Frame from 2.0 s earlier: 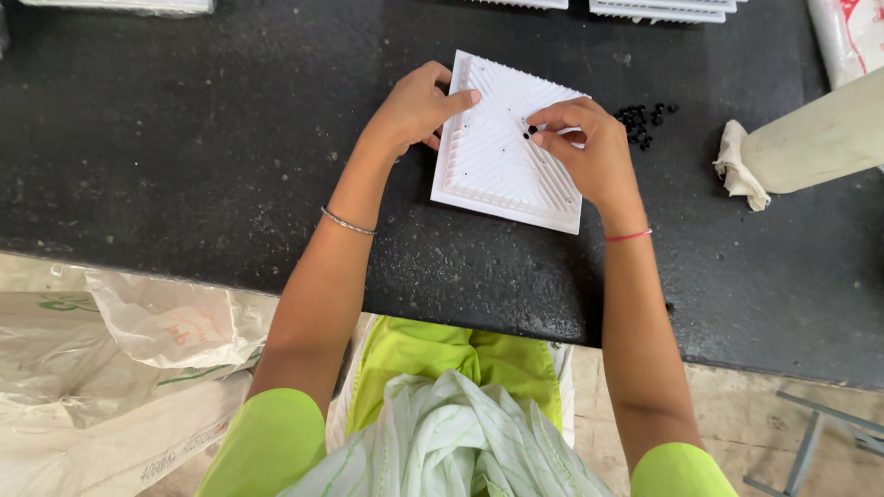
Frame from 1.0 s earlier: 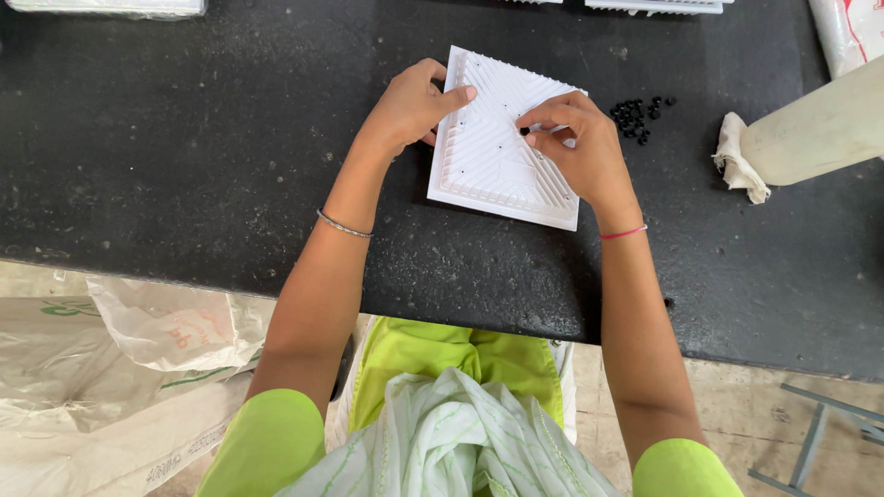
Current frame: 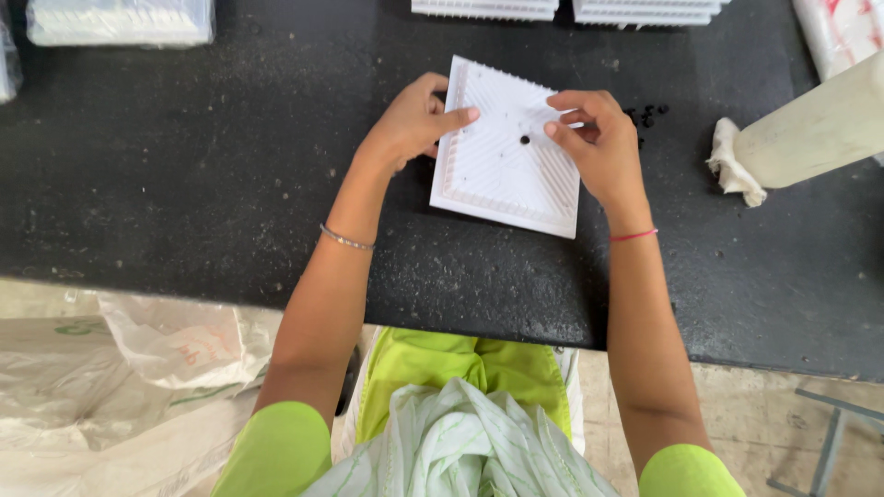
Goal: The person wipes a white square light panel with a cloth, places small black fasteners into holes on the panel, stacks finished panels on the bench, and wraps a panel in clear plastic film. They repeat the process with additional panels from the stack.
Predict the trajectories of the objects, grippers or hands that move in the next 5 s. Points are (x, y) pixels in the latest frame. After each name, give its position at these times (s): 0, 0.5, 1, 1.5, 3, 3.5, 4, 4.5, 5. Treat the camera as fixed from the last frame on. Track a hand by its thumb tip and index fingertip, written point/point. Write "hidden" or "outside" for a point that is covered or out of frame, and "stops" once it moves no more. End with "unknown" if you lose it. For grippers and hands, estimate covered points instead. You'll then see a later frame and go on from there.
white square ribbed light panel: (508, 146) (504, 144) (499, 144) (499, 154) outside outside outside outside outside
pair of white square light panels: (122, 18) (122, 18) (122, 18) (122, 18) (122, 18) (122, 18) (122, 18) (122, 18) (143, 20)
clear plastic bag: (122, 21) (122, 21) (122, 21) (122, 21) (122, 21) (122, 21) (122, 21) (122, 21) (144, 24)
left hand: (476, 113)/(455, 92) (464, 113)/(450, 90) (452, 113)/(441, 89) (439, 118)/(439, 97) outside (148, 19)/(220, 10) outside (303, 29)/(295, 22) (197, 11)/(222, 7)
right hand: (546, 132)/(550, 106) (524, 139)/(522, 48) (511, 148)/(504, 62) (508, 155)/(522, 67) outside unknown

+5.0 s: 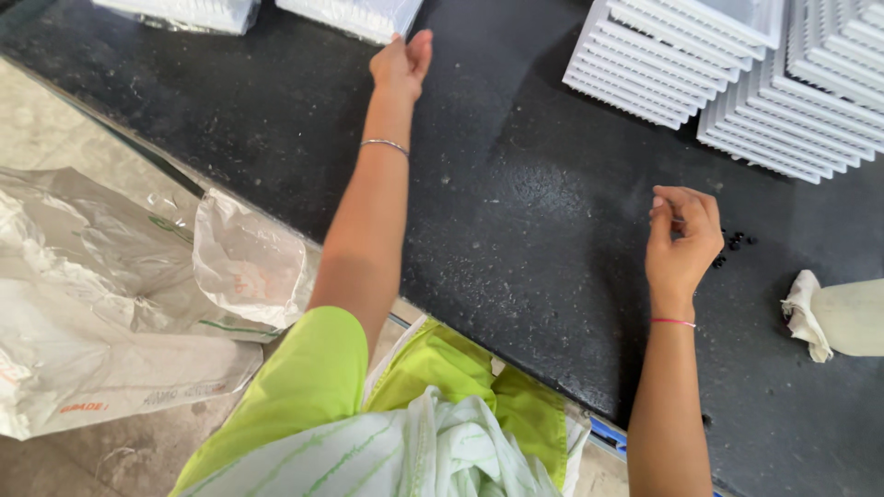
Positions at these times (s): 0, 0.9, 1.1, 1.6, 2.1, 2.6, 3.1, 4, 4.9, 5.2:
pair of white square light panels: (351, 12) (445, 91) (445, 91) (446, 98) (471, 166) (526, 261) (528, 284) (562, 320) (560, 316) (554, 311)
clear plastic bag: (351, 15) (445, 92) (445, 92) (446, 100) (471, 166) (526, 261) (529, 279) (564, 317) (562, 311) (561, 305)
left hand: (396, 20)/(413, 23) (516, 194)/(523, 205) (473, 162)/(479, 163) (442, 136)/(446, 145) (431, 171)/(420, 192) (525, 221)/(497, 224) (563, 247)/(523, 218) (596, 283)/(602, 268) (574, 295)/(578, 288) (561, 282)/(565, 277)
right hand: (662, 198)/(658, 190) (655, 234)/(651, 226) (660, 236)/(655, 229) (659, 247)/(655, 241) (652, 253)/(651, 246) (635, 242)/(636, 229) (587, 248)/(564, 228) (620, 294)/(614, 273) (600, 292)/(602, 262) (646, 282)/(648, 269)

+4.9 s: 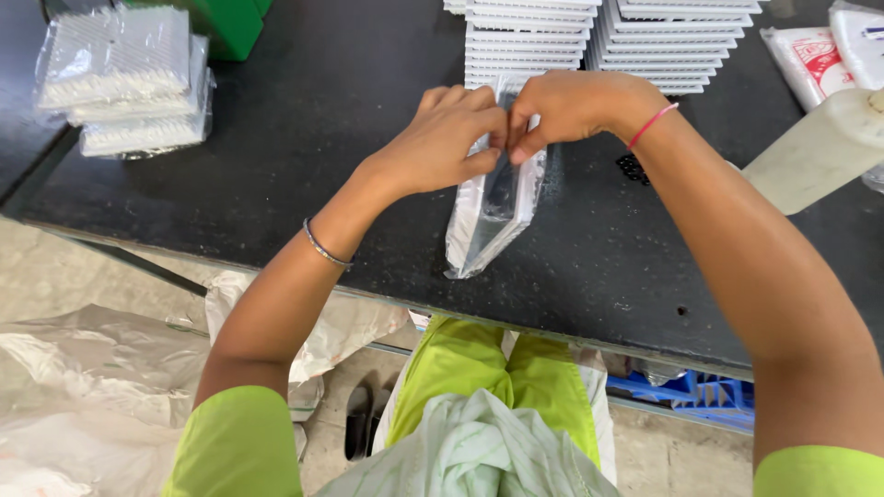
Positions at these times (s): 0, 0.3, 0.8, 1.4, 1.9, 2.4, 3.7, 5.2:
pair of white square light panels: (496, 191) (489, 186) (480, 181) (504, 181) (524, 214) (533, 225) (557, 204) (540, 152)
clear plastic bag: (496, 186) (491, 179) (492, 173) (512, 177) (556, 215) (540, 228) (426, 182) (206, 205)
left hand: (490, 158)/(489, 151) (484, 161)/(489, 162) (457, 179)/(464, 160) (487, 108)/(478, 102) (595, 147)/(582, 144) (659, 231)/(661, 227) (364, 137)/(355, 145) (161, 217)/(161, 213)
right hand: (519, 163)/(518, 149) (534, 129)/(534, 122) (553, 152)/(552, 157) (570, 182)/(560, 169) (651, 200)/(657, 164) (632, 253)/(621, 236) (627, 204)/(617, 199) (601, 159)/(595, 157)

